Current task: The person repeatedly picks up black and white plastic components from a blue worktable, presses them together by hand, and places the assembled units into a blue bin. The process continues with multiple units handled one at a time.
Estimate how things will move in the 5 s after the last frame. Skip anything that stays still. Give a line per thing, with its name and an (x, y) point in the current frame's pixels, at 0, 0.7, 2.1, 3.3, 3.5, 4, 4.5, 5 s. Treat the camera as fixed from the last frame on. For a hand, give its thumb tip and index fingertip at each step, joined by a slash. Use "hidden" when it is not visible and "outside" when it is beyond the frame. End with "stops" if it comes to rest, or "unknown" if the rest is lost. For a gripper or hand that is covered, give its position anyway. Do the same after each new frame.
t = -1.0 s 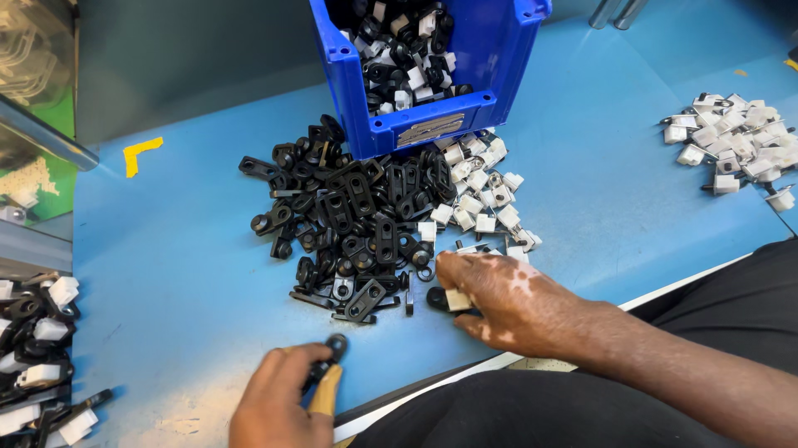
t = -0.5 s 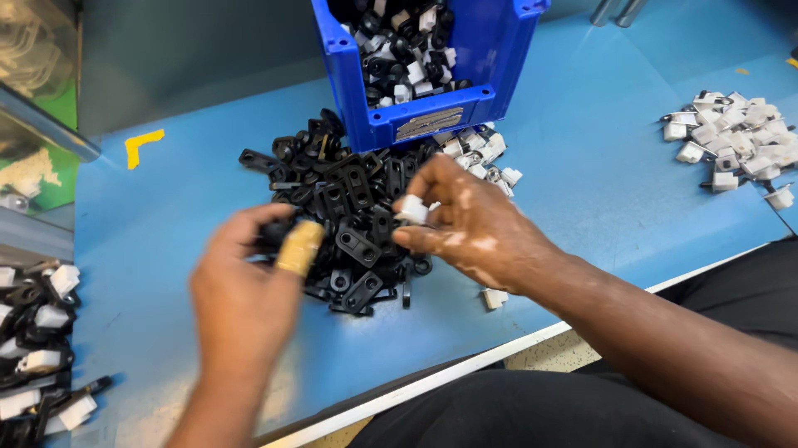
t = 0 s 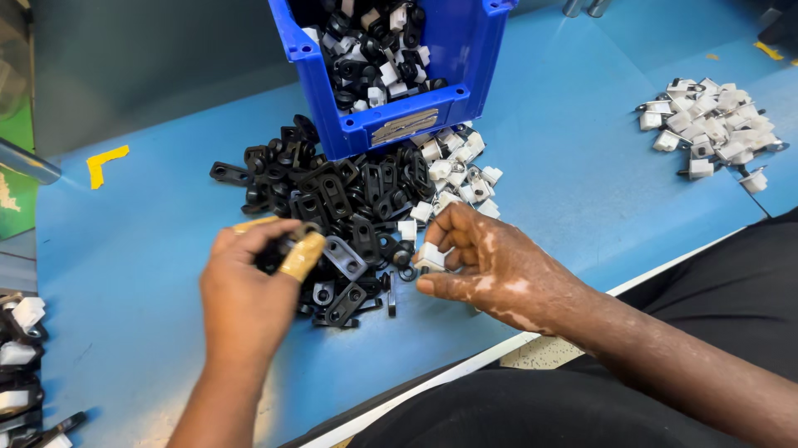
white plastic component with metal pin: (430, 258) (432, 258) (450, 240) (455, 239) (458, 243) (461, 245) (462, 243) (455, 250)
black plastic link: hidden (271, 130) (266, 153) (315, 157) stops
black plastic link: hidden hidden hidden hidden hidden (304, 132) (301, 108) (327, 185)
left hand: (305, 249)/(290, 231) (289, 144)/(293, 114) (271, 172)/(254, 129) (321, 188)/(298, 146) (314, 204)/(287, 156) (257, 168)/(235, 146) (315, 127)/(308, 97) (349, 194)/(335, 150)
right hand: (420, 290)/(433, 251) (424, 292)/(439, 255) (441, 269)/(452, 229) (451, 265)/(460, 234) (452, 267)/(460, 233) (457, 268)/(465, 237) (449, 264)/(466, 234) (449, 275)/(460, 242)

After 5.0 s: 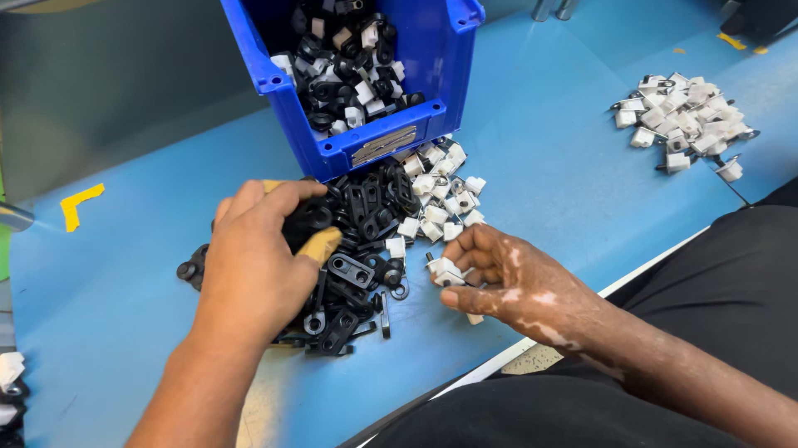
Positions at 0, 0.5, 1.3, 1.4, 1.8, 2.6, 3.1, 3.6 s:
white plastic component with metal pin: (444, 271) (449, 276) (446, 280) (449, 281) (441, 287) (439, 269) (433, 249) (420, 236)
black plastic link: hidden (234, 221) (195, 224) (172, 212) (249, 215) (296, 209) (346, 212) (410, 270)
left hand: (330, 226)/(312, 184) (201, 263)/(195, 211) (205, 240)/(182, 215) (188, 233)/(163, 206) (252, 246)/(242, 208) (302, 218)/(297, 215) (325, 256)/(334, 183) (390, 260)/(404, 232)
right hand: (440, 299)/(448, 261) (446, 304)/(454, 268) (439, 311)/(446, 272) (443, 315)/(449, 276) (438, 318)/(441, 277) (429, 295)/(424, 264) (434, 245)/(421, 240) (431, 246)/(428, 218)

